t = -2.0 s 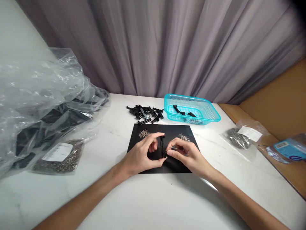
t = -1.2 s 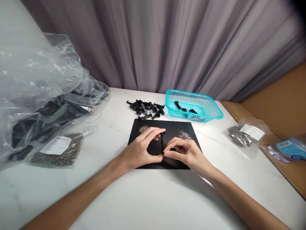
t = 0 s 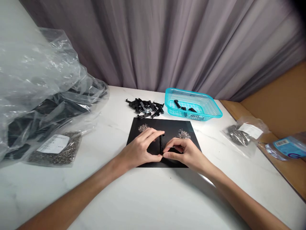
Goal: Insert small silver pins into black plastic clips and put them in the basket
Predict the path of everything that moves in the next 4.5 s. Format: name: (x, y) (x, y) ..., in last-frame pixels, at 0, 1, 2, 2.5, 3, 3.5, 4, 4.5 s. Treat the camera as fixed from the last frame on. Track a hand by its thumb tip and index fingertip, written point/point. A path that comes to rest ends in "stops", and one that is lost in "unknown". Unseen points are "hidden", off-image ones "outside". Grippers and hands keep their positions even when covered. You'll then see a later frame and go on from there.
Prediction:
black plastic clip: (161, 144) (161, 148) (160, 145) (160, 143) (159, 134) stops
thin metal tool with flat tip: hidden (174, 151) (178, 144) (173, 146) (174, 142) (174, 139) (173, 139) (177, 137)
left hand: (159, 150)/(166, 134) (159, 155)/(167, 140) (163, 156)/(162, 137) (164, 155)/(161, 136) (166, 147)/(162, 124) (167, 143)/(157, 123) (167, 139)/(158, 126) (168, 143)/(159, 125)
right hand: (162, 155)/(165, 154) (162, 161)/(164, 159) (178, 135)/(170, 147) (169, 145)/(168, 149) (174, 138)/(169, 144) (175, 135)/(168, 139) (174, 135)/(165, 138) (184, 130)/(173, 140)

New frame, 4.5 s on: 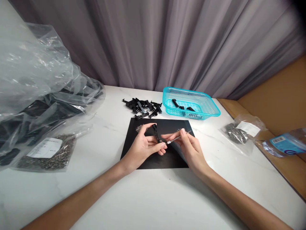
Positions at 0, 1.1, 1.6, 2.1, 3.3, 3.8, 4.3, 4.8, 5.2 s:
black plastic clip: (157, 134) (156, 131) (157, 133) (163, 141) (162, 147) (160, 145) (161, 144) (160, 147) (160, 142)
thin metal tool with flat tip: (176, 138) (175, 141) (175, 144) (176, 148) (172, 153) (180, 140) (175, 145) (173, 151) (200, 126)
left hand: (166, 144)/(157, 126) (164, 143)/(155, 118) (164, 145)/(156, 117) (163, 154)/(164, 129) (161, 156)/(166, 137) (163, 156)/(163, 135) (165, 155)/(164, 135) (162, 158)/(163, 139) (165, 154)/(163, 135)
right hand: (183, 130)/(171, 140) (166, 142)/(166, 145) (168, 142)/(166, 147) (167, 148)/(166, 151) (163, 156)/(166, 159) (176, 137)/(169, 147) (171, 143)/(173, 148) (168, 151)/(168, 157) (197, 121)/(188, 135)

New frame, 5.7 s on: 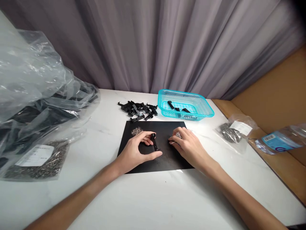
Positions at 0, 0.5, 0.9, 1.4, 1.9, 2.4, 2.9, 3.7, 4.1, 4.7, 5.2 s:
black plastic clip: (154, 142) (158, 150) (159, 151) (160, 152) (161, 153) (161, 153) (161, 155) stops
thin metal tool with flat tip: (186, 136) (181, 143) (181, 142) (182, 142) (177, 143) (171, 143) (169, 146) (167, 151) (170, 144) (170, 141) (168, 143)
left hand: (161, 153)/(156, 135) (162, 163)/(160, 140) (164, 164)/(161, 143) (165, 165)/(162, 144) (166, 167)/(163, 146) (167, 167)/(162, 147) (167, 168)/(162, 147) (166, 169)/(163, 148) (166, 169)/(163, 146) (166, 168)/(162, 145) (166, 170)/(164, 149)
right hand: (172, 141)/(169, 140) (175, 138)/(169, 137) (177, 137)/(171, 139) (172, 139)/(169, 140) (166, 142)/(166, 144) (162, 145)/(161, 145) (161, 146)/(162, 148) (165, 150)/(159, 150) (166, 146)/(160, 146) (168, 138)/(167, 142) (166, 141)/(165, 146)

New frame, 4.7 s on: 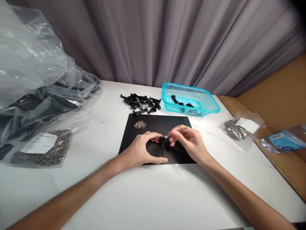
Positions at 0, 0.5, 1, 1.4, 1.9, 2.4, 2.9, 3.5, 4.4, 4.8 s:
black plastic clip: (163, 147) (163, 149) (163, 150) (163, 150) (162, 148) (161, 148) (162, 148) (163, 145) (153, 131) (155, 131)
thin metal tool with flat tip: (173, 134) (171, 137) (172, 139) (178, 132) (175, 137) hidden hidden hidden (169, 139) (172, 139)
left hand: (167, 161)/(164, 139) (168, 163)/(166, 143) (168, 164)/(168, 144) (166, 163)/(167, 142) (166, 161)/(164, 142) (166, 158)/(162, 141) (166, 157)/(164, 141) (168, 158)/(161, 140) (160, 141)/(154, 120) (162, 142)/(156, 121)
right hand: (172, 131)/(170, 136) (169, 134)/(168, 139) (168, 136)/(166, 141) (176, 130)/(174, 136) (170, 139)/(165, 137) (168, 143)/(161, 137) (169, 144)/(162, 138) (177, 136)/(169, 129) (168, 141)/(163, 138) (165, 139)/(165, 142)

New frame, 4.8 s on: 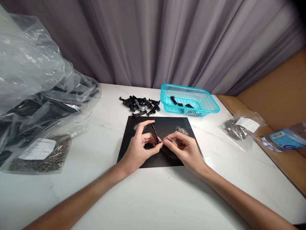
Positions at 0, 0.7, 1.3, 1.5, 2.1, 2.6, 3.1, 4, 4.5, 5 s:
black plastic clip: (155, 134) (163, 144) (163, 146) (162, 146) (162, 146) (163, 145) (163, 147) (163, 147) (163, 145) (160, 143)
thin metal tool with flat tip: (172, 141) (172, 135) (167, 137) (167, 137) (167, 137) (171, 137) (169, 137) (172, 138) (173, 138) (172, 143)
left hand: (162, 144)/(155, 123) (170, 156)/(167, 135) (169, 156)/(167, 136) (168, 156)/(166, 137) (167, 155)/(165, 139) (168, 156)/(165, 137) (167, 157)/(164, 139) (166, 156)/(163, 138) (169, 156)/(163, 137) (168, 155)/(162, 135)
right hand: (165, 141)/(165, 144) (169, 135)/(167, 135) (165, 137)/(164, 138) (165, 138)/(163, 138) (165, 137)/(164, 137) (167, 139)/(166, 138) (164, 137)/(163, 137) (168, 143)/(159, 137) (168, 139)/(166, 138) (167, 147)/(167, 142)

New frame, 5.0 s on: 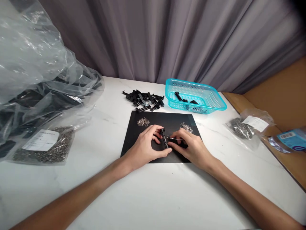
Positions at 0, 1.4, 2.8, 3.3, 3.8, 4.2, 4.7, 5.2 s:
thin metal tool with flat tip: (176, 139) (179, 137) (180, 137) (180, 141) (180, 135) (180, 134) stops
right hand: (171, 142)/(170, 138) (178, 137)/(173, 138) (180, 137)/(173, 136) (178, 137)/(175, 140) (181, 134)/(175, 135) (181, 134)/(172, 136) (177, 134)/(172, 137) (175, 132)/(173, 133)

